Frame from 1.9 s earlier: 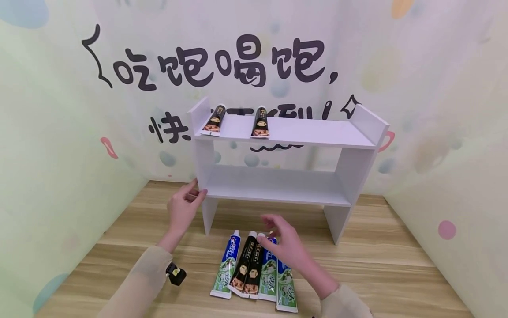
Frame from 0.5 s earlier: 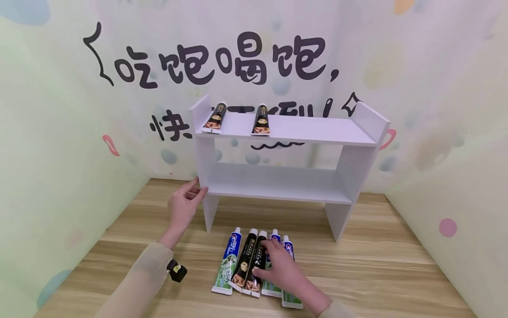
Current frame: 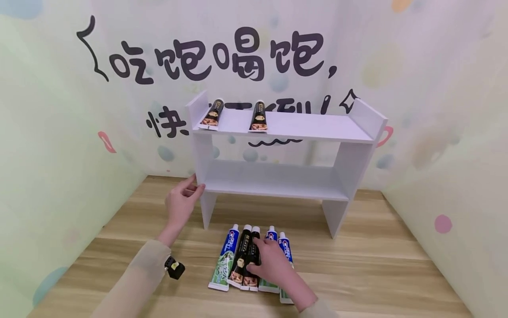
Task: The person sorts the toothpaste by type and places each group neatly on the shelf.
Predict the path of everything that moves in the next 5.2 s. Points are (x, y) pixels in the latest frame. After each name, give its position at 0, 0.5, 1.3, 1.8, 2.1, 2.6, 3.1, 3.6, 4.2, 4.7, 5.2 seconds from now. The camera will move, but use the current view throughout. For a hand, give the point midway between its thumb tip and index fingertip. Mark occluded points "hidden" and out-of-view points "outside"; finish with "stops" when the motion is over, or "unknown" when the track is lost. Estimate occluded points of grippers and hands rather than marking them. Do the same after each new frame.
black toothpaste tube: (252, 261) (250, 258) (251, 253) (255, 242) (257, 238) (265, 232) (274, 224) (291, 198) (307, 154) (309, 125) (306, 110)
right hand: (250, 253) (246, 251) (253, 245) (256, 235) (258, 232) (266, 224) (274, 216) (293, 192) (308, 147) (310, 120) (306, 107)

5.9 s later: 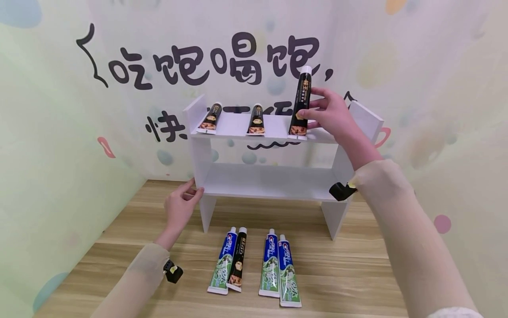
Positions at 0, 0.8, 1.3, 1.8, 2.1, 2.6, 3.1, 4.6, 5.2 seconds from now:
black toothpaste tube: (302, 103) (301, 108) (300, 110) (300, 116) (296, 120) stops
right hand: (302, 100) (302, 102) (301, 105) (299, 113) (296, 119) (296, 122) (295, 126) (289, 142) (262, 186)

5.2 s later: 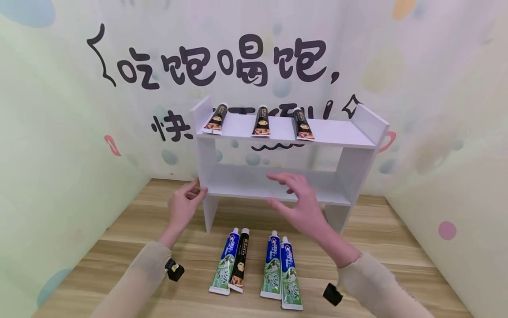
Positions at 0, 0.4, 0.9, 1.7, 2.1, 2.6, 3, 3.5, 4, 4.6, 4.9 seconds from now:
black toothpaste tube: (240, 261) (240, 261) (240, 261) (240, 260) (238, 261) (237, 262) (240, 262) (242, 258) (246, 250) (261, 234) (270, 238)
right hand: (266, 187) (249, 214) (242, 236) (239, 249) (234, 250) (232, 253) (236, 251) (241, 251) (247, 245) (262, 235) (271, 238)

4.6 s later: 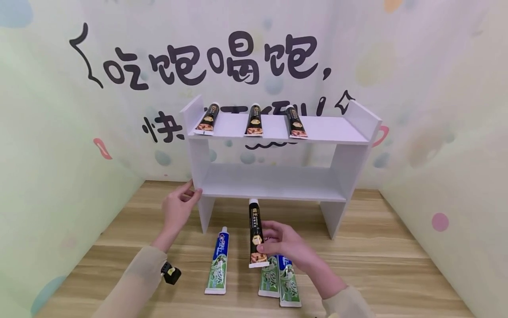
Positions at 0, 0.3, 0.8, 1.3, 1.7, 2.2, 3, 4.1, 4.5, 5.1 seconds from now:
black toothpaste tube: (256, 234) (266, 238) (280, 221) (301, 191) (324, 154) (346, 136) (351, 127) (341, 121) (335, 125) (338, 126)
right hand: (258, 235) (267, 238) (282, 223) (303, 193) (326, 158) (345, 139) (349, 137) (341, 127) (338, 129) (337, 133)

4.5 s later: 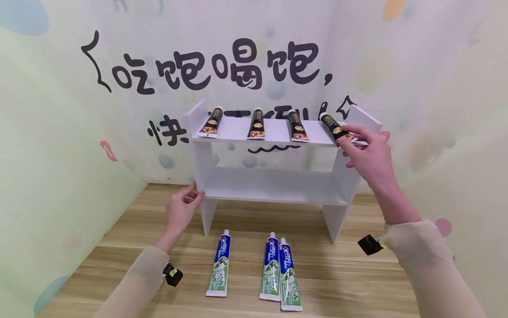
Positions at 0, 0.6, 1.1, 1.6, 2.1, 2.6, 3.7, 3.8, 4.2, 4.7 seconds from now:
right hand: (339, 132) (337, 136) (345, 135) (347, 135) (347, 134) (347, 134) (329, 184) (326, 191) (312, 210) (302, 226)

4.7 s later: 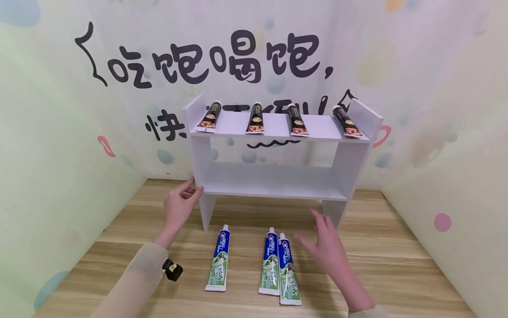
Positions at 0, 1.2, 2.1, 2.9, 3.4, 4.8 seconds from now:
blue and green toothpaste tube: (287, 269) (287, 269) (285, 269) (283, 248) (280, 231) (249, 172)
right hand: (301, 222) (283, 256) (280, 256) (283, 239) (281, 223) (250, 167)

